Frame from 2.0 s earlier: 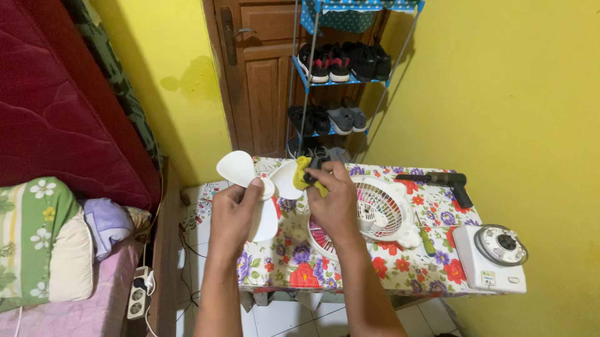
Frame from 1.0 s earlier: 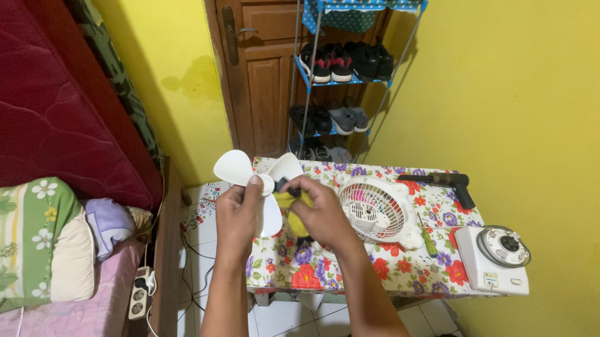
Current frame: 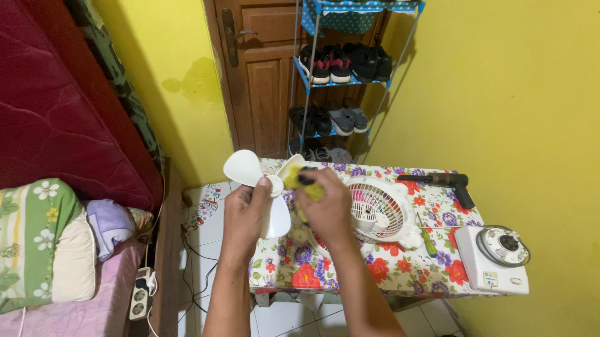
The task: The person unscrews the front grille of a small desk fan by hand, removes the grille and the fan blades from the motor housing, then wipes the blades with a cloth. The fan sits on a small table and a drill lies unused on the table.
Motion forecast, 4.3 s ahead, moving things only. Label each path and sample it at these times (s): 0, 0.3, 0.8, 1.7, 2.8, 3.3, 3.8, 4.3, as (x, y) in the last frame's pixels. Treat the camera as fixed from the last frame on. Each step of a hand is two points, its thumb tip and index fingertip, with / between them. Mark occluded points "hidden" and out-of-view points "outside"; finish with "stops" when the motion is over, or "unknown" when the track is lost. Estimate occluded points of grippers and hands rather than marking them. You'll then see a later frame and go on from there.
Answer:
white three-blade fan propeller: (273, 185) (279, 186) (275, 187) (275, 188) (274, 186) (273, 187) (281, 190) (283, 194)
yellow and black cloth: (304, 185) (304, 187) (313, 178) (298, 185) (303, 195) (321, 187) (305, 193) (320, 179)
left hand: (265, 179)/(277, 189) (273, 180)/(284, 189) (266, 180)/(278, 192) (269, 182)/(281, 191) (266, 180)/(277, 188) (264, 182)/(277, 189) (275, 182)/(285, 193) (276, 184)/(285, 198)
right hand: (297, 190)/(301, 175) (298, 189)/(305, 176) (307, 181)/(310, 165) (305, 194)/(294, 173) (307, 201)/(303, 187) (316, 194)/(313, 177) (309, 199)/(305, 182) (315, 185)/(312, 169)

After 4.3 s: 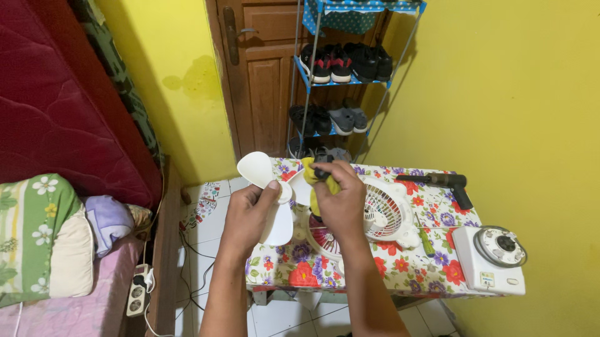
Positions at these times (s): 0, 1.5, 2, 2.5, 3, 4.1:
yellow and black cloth: (319, 178) (310, 193) (316, 186) (307, 186) (303, 190) (317, 192)
right hand: (314, 184)/(310, 168) (303, 195)/(309, 182) (311, 189)/(315, 176) (308, 193)/(301, 177) (312, 193)/(303, 177) (315, 194)/(313, 180)

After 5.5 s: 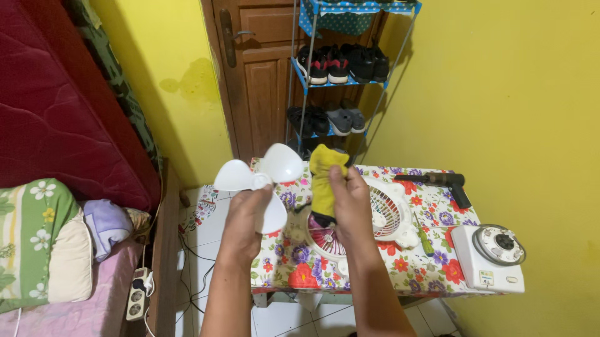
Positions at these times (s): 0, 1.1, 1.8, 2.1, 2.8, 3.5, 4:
white three-blade fan propeller: (262, 183) (283, 195) (269, 194) (268, 193) (280, 195) (280, 198) (279, 202)
yellow and black cloth: (324, 183) (315, 179) (290, 194) (289, 199) (304, 191) (302, 192) (317, 192)
left hand: (265, 186)/(275, 190) (284, 191)/(292, 204) (268, 190)/(277, 212) (266, 189)/(275, 211) (281, 193)/(291, 203) (286, 196)/(292, 200) (282, 199)/(287, 208)
right hand: (334, 167)/(324, 165) (311, 186)/(309, 171) (301, 204)/(287, 188) (299, 212)/(285, 199) (302, 188)/(306, 175) (294, 185)/(303, 178) (303, 191)/(310, 184)

